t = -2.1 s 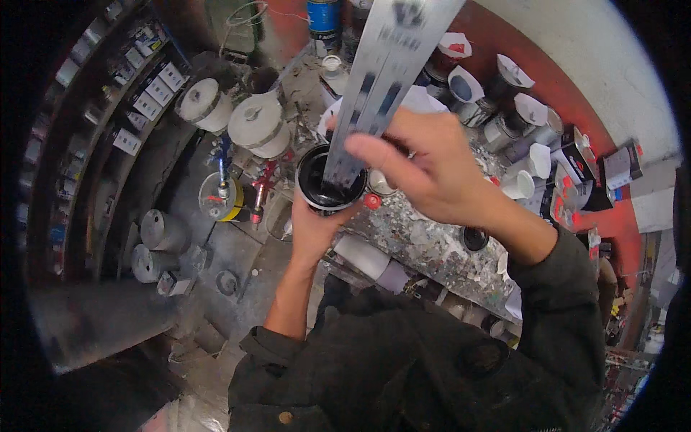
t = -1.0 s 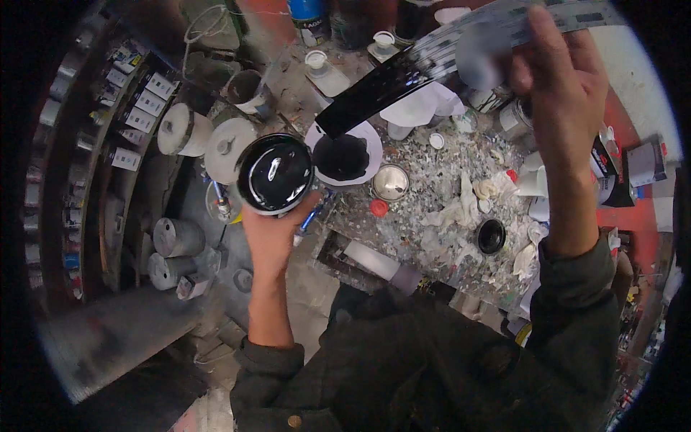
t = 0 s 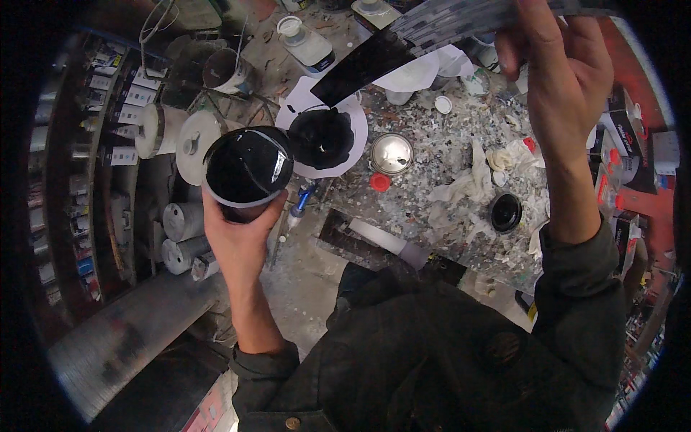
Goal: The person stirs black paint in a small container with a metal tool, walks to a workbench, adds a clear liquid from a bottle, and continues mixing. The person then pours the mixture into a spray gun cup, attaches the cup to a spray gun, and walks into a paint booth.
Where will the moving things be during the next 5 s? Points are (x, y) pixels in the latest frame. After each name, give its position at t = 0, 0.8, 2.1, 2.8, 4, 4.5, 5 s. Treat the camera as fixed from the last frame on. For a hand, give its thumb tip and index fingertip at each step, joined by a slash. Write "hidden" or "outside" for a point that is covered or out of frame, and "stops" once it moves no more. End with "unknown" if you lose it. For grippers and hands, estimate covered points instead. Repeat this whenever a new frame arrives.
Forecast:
plastic mixing cup of black paint: (247, 173) (252, 178) (253, 170) (241, 186) (432, 241) (364, 258) (334, 255)
metal mixing ruler: (437, 24) (440, 27) (453, 29) (449, 35) (432, 109) (292, 155) (250, 182)
metal solvent can with red handle: hidden hidden hidden hidden (571, 285) (575, 279) (575, 228)
left hand: (279, 195)/(235, 166) (273, 202)/(227, 164) (259, 201)/(218, 153) (297, 219)/(260, 174) (435, 277)/(422, 207) (389, 278)/(365, 235) (364, 273)/(336, 233)
right hand: outside (529, 5)/outside (528, 14)/outside (536, 31)/(518, 14) (552, 296)/(563, 313) (573, 287)/(587, 307) (569, 274)/(626, 238)

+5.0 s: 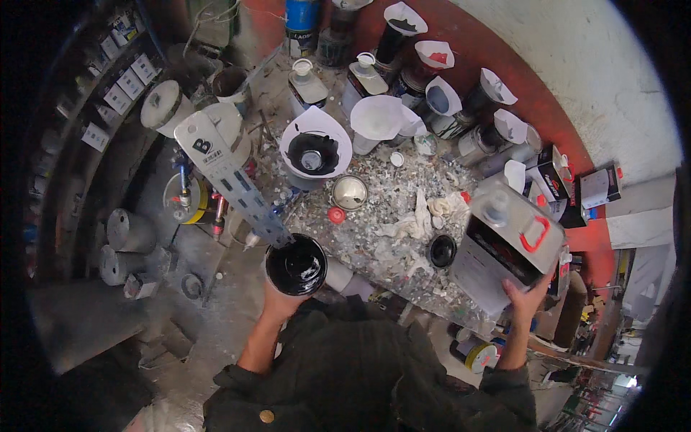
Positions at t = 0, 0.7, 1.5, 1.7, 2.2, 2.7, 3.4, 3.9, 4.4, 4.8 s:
plastic mixing cup of black paint: (296, 266) (273, 272) (271, 268) (271, 266) (271, 266) (282, 268) (388, 238) (430, 195) (452, 178) (458, 156)
metal mixing ruler: (235, 184) (220, 208) (219, 207) (219, 205) (219, 203) (233, 196) (385, 158) (433, 139) (473, 149) (499, 139)
metal solvent can with red handle: (505, 248) (432, 159) (433, 156) (432, 156) (428, 155) (451, 177) (506, 316) (500, 310) (523, 299) (523, 299)
left hand: (321, 285)/(300, 246) (301, 286)/(277, 252) (299, 283)/(279, 251) (299, 282)/(279, 249) (300, 284)/(278, 248) (308, 287)/(285, 251) (382, 263)/(370, 223) (423, 221)/(419, 185) (435, 197)/(445, 171) (451, 181)/(453, 153)
right hand: (505, 283)/(553, 250) (455, 207)/(474, 116) (460, 201)/(463, 108) (461, 201)/(462, 107) (460, 204)/(460, 107) (468, 221)/(509, 144) (511, 325)/(531, 335) (496, 321)/(512, 341) (480, 185)/(490, 174) (486, 152)/(489, 154)

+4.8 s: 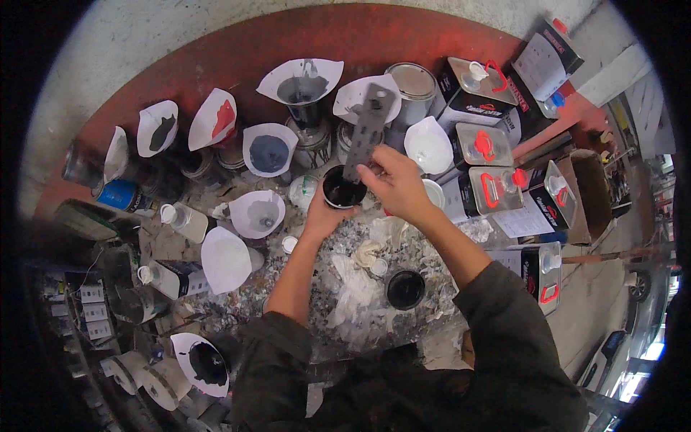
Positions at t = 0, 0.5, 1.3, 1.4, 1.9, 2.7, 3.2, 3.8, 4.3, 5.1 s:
plastic mixing cup of black paint: (343, 188) (344, 172) (337, 184) stops
metal mixing ruler: (367, 135) (428, 166) (417, 178) (413, 175) (429, 157) (440, 162) (368, 171) (201, 323) (192, 306) (178, 331)
black-stained paper paint strainer: (202, 364) (202, 364) (202, 364) (202, 364) (202, 364) (201, 360) (172, 361) (164, 367) (161, 371) (164, 378)
left hand: (361, 212)/(342, 175) (363, 191)/(338, 165) (305, 369)/(296, 361) (274, 383)/(266, 379) (219, 391)/(204, 383) (218, 386)/(208, 384) (196, 390)/(188, 388) (191, 398)/(183, 395) (189, 403)/(180, 400) (187, 405)/(177, 402)
right hand: (361, 170)/(369, 165) (402, 169)/(399, 169) (441, 186)/(435, 189) (444, 188)/(437, 189) (423, 159)/(419, 169) (458, 166)/(449, 166) (439, 197)/(427, 194) (211, 356)/(212, 346) (207, 342)/(206, 332) (201, 358)/(198, 346)

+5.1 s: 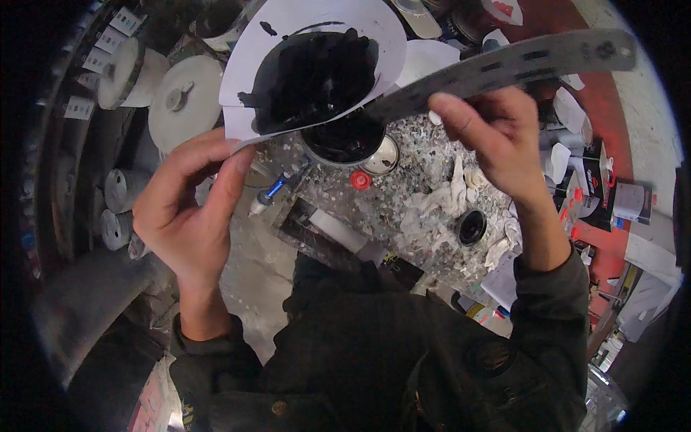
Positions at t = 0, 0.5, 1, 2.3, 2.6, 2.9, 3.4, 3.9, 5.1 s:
metal mixing ruler: (491, 67) (488, 68) (482, 75) (492, 57) (501, 62) (473, 72) (539, 91) (511, 119) (567, 117)
black-stained paper paint strainer: (313, 70) (317, 71) (321, 70) (331, 74) (327, 76) (334, 74) (321, 75) (299, 73) (530, 115)
left hand: (239, 157)/(227, 138) (241, 157)/(227, 137) (244, 157)/(230, 137) (244, 161)/(232, 139) (244, 162)/(233, 140) (245, 161)/(232, 139) (221, 170)/(207, 147) (219, 180)/(201, 163) (511, 122)/(513, 117)
right hand: (433, 107)/(428, 95) (435, 109)/(427, 95) (426, 114)/(419, 101) (425, 97)/(416, 82) (435, 98)/(426, 84) (416, 107)/(407, 96) (596, 119)/(582, 73) (534, 121)/(520, 126) (557, 115)/(556, 125)

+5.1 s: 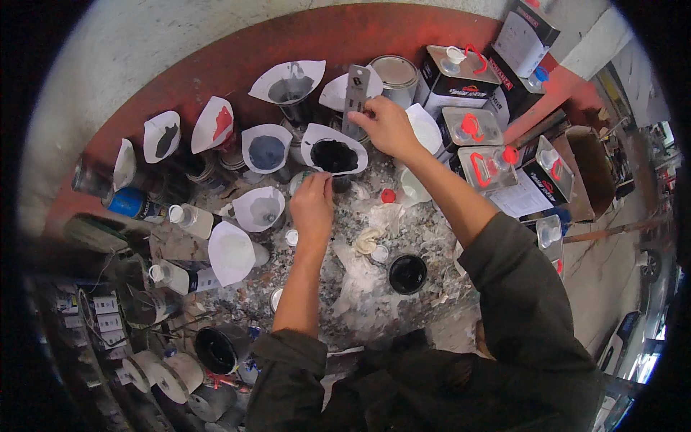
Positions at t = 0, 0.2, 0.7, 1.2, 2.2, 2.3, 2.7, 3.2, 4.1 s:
round paint cup lid: (408, 274) (408, 274) (408, 274) (402, 270) (216, 348) (215, 346) (215, 350) (224, 343) (231, 325)
blue spray gun with grey cup: (246, 365) (246, 365) (246, 365) (246, 365) (246, 365) (246, 365) (249, 359) (255, 352) (247, 363)
left hand: (329, 180)/(326, 174) (327, 184)/(324, 173) (321, 302)/(316, 298) (317, 377)/(314, 374) (270, 378)/(264, 377) (269, 373)/(262, 372) (268, 352)/(255, 349) (270, 342)/(257, 338) (269, 336)/(260, 333)
right hand: (348, 117)/(366, 118) (349, 113)/(361, 108) (410, 230)/(412, 205) (403, 293)/(415, 246) (246, 355)/(192, 340) (248, 352)/(196, 346) (246, 346)/(196, 354) (246, 357)/(201, 324) (232, 366)/(201, 335)

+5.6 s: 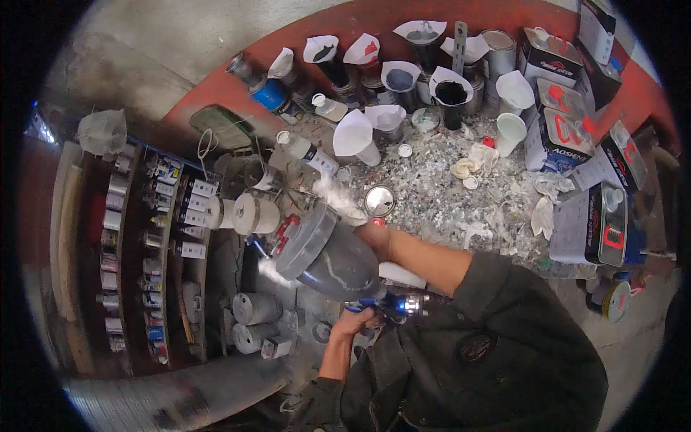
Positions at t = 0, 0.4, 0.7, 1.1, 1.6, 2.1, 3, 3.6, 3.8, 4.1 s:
round paint cup lid: (306, 242) (311, 256) (271, 329) (243, 397) outside outside outside outside stops
blue spray gun with grey cup: (380, 303) (353, 308) (315, 371) (286, 419) outside outside outside outside stops
crumpled white rag: (340, 200) (378, 252) hidden hidden hidden hidden hidden hidden hidden hidden
left hand: (369, 306)/(373, 310) (363, 311)/(366, 315) (322, 364)/(324, 361) (293, 422)/(287, 417) outside outside outside unknown
right hand: (337, 211)/(317, 232) (402, 269)/(400, 268) (455, 204)/(453, 167) (318, 416)/(295, 407) outside outside outside outside stops

